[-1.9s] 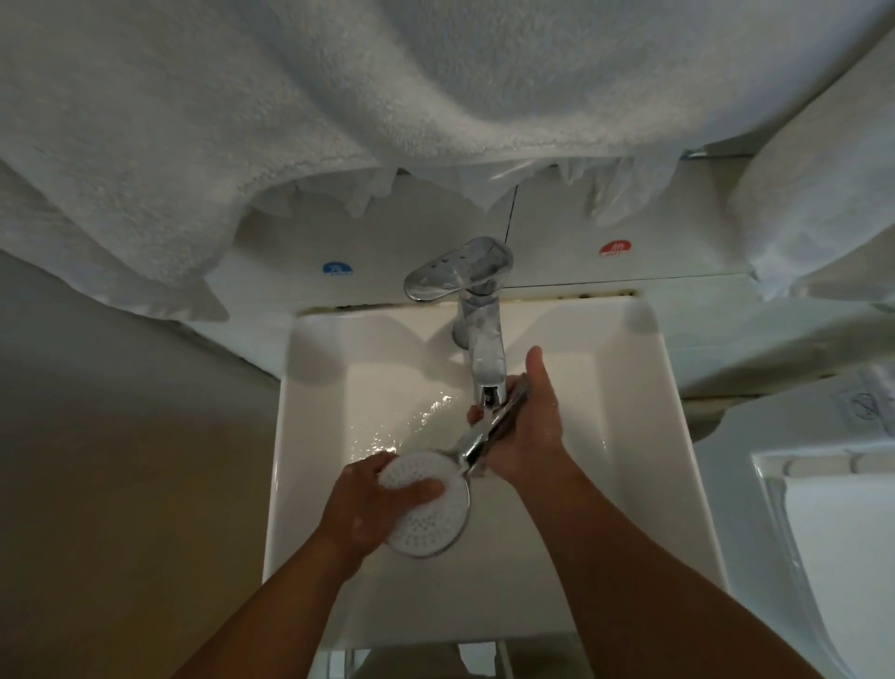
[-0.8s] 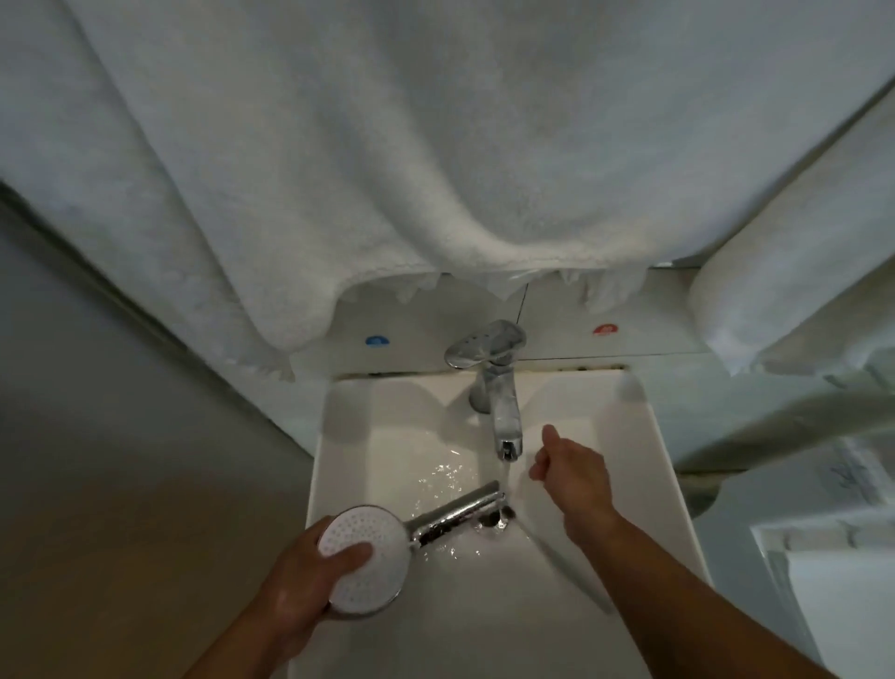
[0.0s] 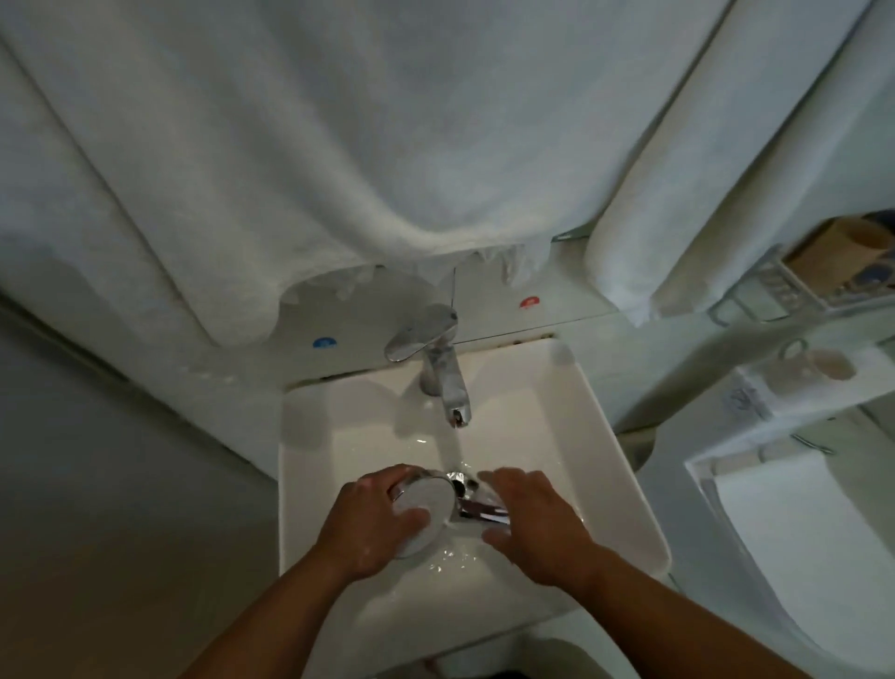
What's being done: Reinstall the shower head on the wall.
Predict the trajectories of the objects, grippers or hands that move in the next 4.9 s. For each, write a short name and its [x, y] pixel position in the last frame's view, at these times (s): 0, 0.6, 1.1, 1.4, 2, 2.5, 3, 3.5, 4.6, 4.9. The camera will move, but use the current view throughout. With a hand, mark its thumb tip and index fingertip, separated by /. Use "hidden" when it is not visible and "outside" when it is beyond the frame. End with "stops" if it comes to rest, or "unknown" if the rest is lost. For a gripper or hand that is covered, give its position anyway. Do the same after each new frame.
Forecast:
chrome handheld shower head: [453, 510] [589, 456] [722, 544] outside outside outside outside outside outside outside
flexible metal shower hose: hidden outside outside outside outside outside outside outside [771, 408] [833, 392]
left hand: [426, 514]/[429, 476] [586, 428]/[584, 394] [718, 498]/[700, 465] [877, 618]/[861, 624] outside outside outside outside [841, 453]/[829, 450] outside
right hand: [485, 531]/[481, 483] [581, 477]/[605, 479] [739, 605]/[746, 609] outside outside outside outside outside outside outside

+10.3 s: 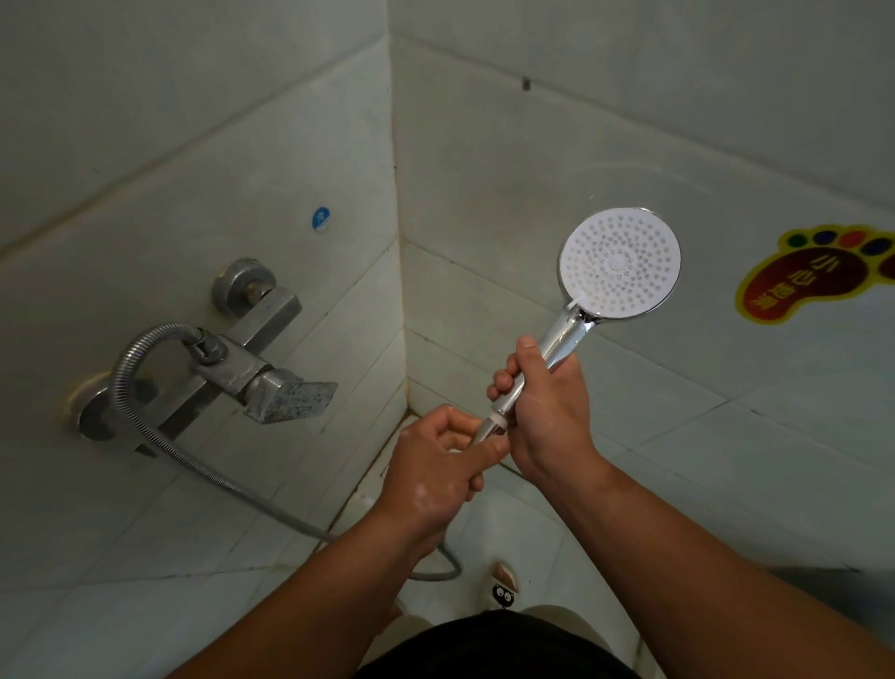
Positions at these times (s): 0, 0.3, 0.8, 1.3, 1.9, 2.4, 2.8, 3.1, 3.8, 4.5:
chrome handheld shower head: [580, 314] [578, 316] [572, 315] [573, 316] [580, 316] [571, 325] [577, 321] [580, 326] [571, 321] [554, 317]
flexible metal shower hose: [280, 515] [251, 524] [262, 512] [256, 539] [263, 515] [246, 524] [251, 530] [262, 530] [244, 535] [240, 524]
left hand: [503, 437]/[487, 439] [486, 432]/[511, 455] [495, 437]/[504, 471] [486, 438]/[515, 468] [499, 437]/[505, 464] [488, 453]/[511, 469] [511, 451]/[509, 487] [488, 442]/[517, 470] [498, 455]/[513, 476] [488, 451]/[512, 478]
right hand: [522, 337]/[521, 346] [521, 339]/[522, 353] [516, 343]/[519, 354] [517, 344]/[520, 358] [523, 341]/[526, 350] [522, 353]/[521, 365] [526, 354]/[528, 359] [527, 350]/[529, 363] [519, 355]/[523, 364] [504, 357]/[510, 361]

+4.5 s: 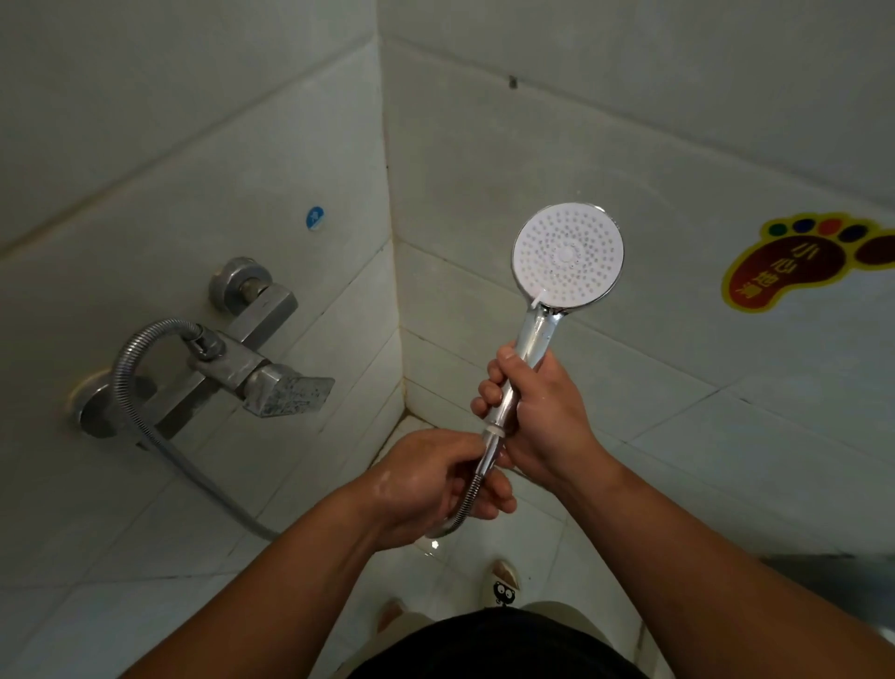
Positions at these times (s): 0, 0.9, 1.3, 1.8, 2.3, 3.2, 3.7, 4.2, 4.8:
chrome handheld shower head: [545, 308] [538, 327] [532, 328] [528, 324] [544, 329] [522, 336] [502, 387] [485, 428] [557, 387]
flexible metal shower hose: [242, 515] [233, 511] [244, 510] [275, 532] [229, 504] [244, 508] [227, 496] [235, 493] [226, 503]
left hand: [484, 440]/[507, 466] [493, 454]/[504, 477] [500, 487]/[476, 471] [488, 446]/[478, 473] [486, 464]/[493, 475] [504, 435]/[483, 474] [466, 437]/[453, 437] [445, 458]/[457, 443] [474, 443]/[451, 458]
right hand: [497, 348]/[503, 352] [491, 364]/[499, 368] [483, 364]/[491, 368] [476, 364]/[486, 364] [492, 365]/[498, 364] [485, 376]/[491, 387] [486, 461]/[465, 410] [469, 466]/[479, 448] [473, 425]/[482, 420]

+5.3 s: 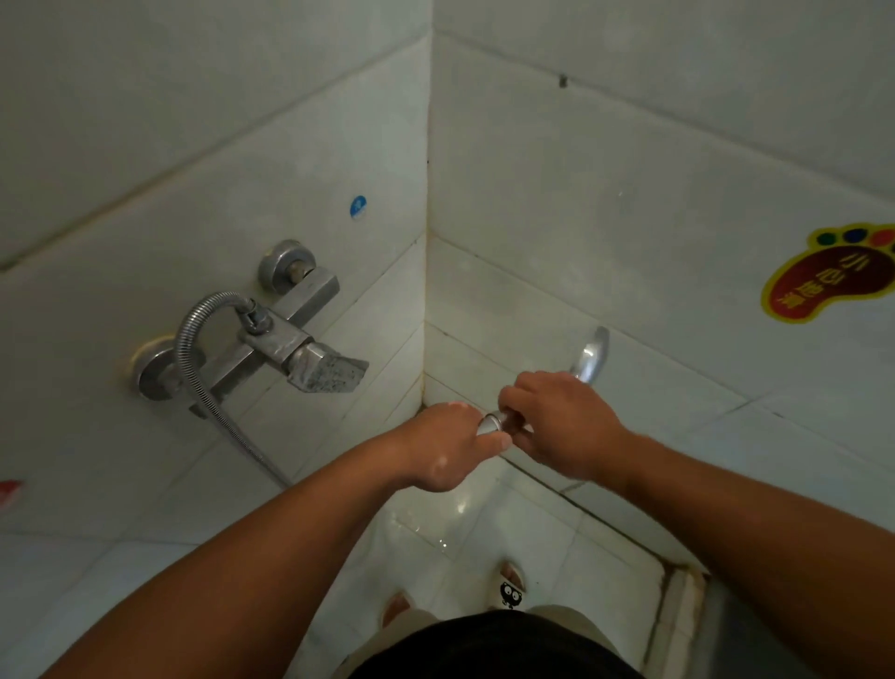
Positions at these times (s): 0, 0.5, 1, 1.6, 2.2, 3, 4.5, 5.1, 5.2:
chrome handheld shower head: [580, 372] [599, 394] [596, 381] [580, 381] [592, 399] [547, 378] [675, 363] [678, 388] [681, 388]
flexible metal shower hose: [268, 466] [270, 466] [269, 470] [265, 456] [268, 489] [291, 506] [390, 555] [393, 539] [390, 530]
left hand: [508, 433]/[478, 453] [517, 439]/[485, 451] [512, 441]/[485, 456] [504, 466]/[489, 467] [481, 452]/[471, 456] [511, 474]/[501, 479] [335, 368]/[364, 391] [348, 372]/[377, 393] [346, 369]/[374, 392]
right hand: [506, 425]/[515, 422] [515, 419]/[519, 416] [510, 420]/[519, 417] [495, 431]/[507, 423] [502, 442]/[512, 430] [529, 439]/[540, 421] [611, 405]/[635, 423] [614, 423]/[634, 448] [617, 422]/[636, 449]

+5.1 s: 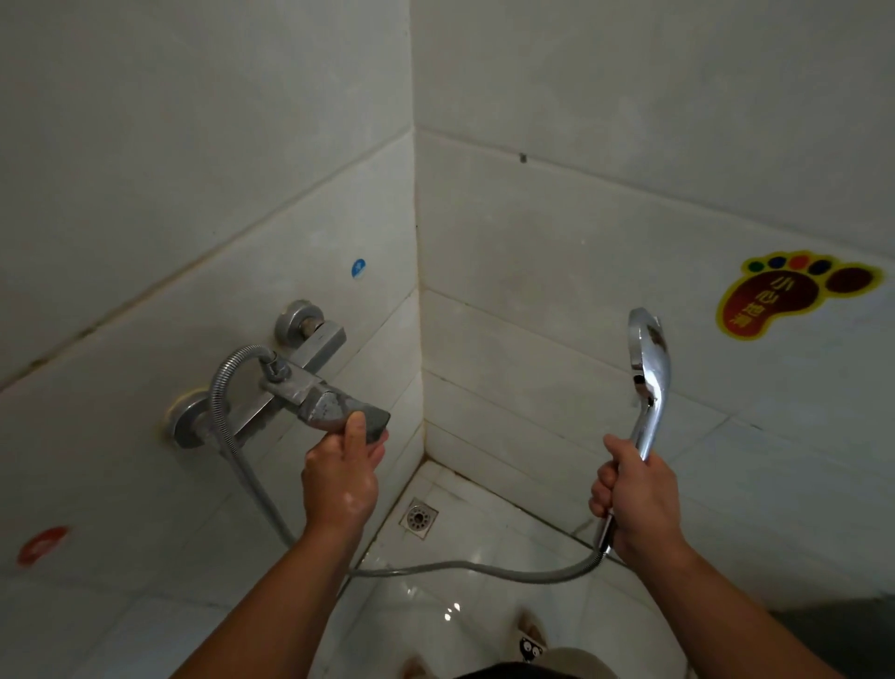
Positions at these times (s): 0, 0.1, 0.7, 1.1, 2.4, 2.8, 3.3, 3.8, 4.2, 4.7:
chrome handheld shower head: [652, 403] [654, 403] [657, 406] [658, 400] [643, 357] [656, 356] [615, 368] [638, 380] [615, 392] [642, 380]
flexible metal shower hose: [406, 570] [402, 561] [408, 572] [397, 599] [413, 579] [412, 587] [414, 565] [407, 565] [407, 592] [399, 550]
right hand: [601, 441]/[620, 462] [603, 440]/[622, 462] [605, 443]/[626, 464] [602, 441]/[621, 463] [591, 379]/[610, 398] [600, 382]/[622, 393] [582, 409]/[596, 409] [587, 422]/[602, 418] [576, 433]/[586, 435] [582, 417]/[596, 415]

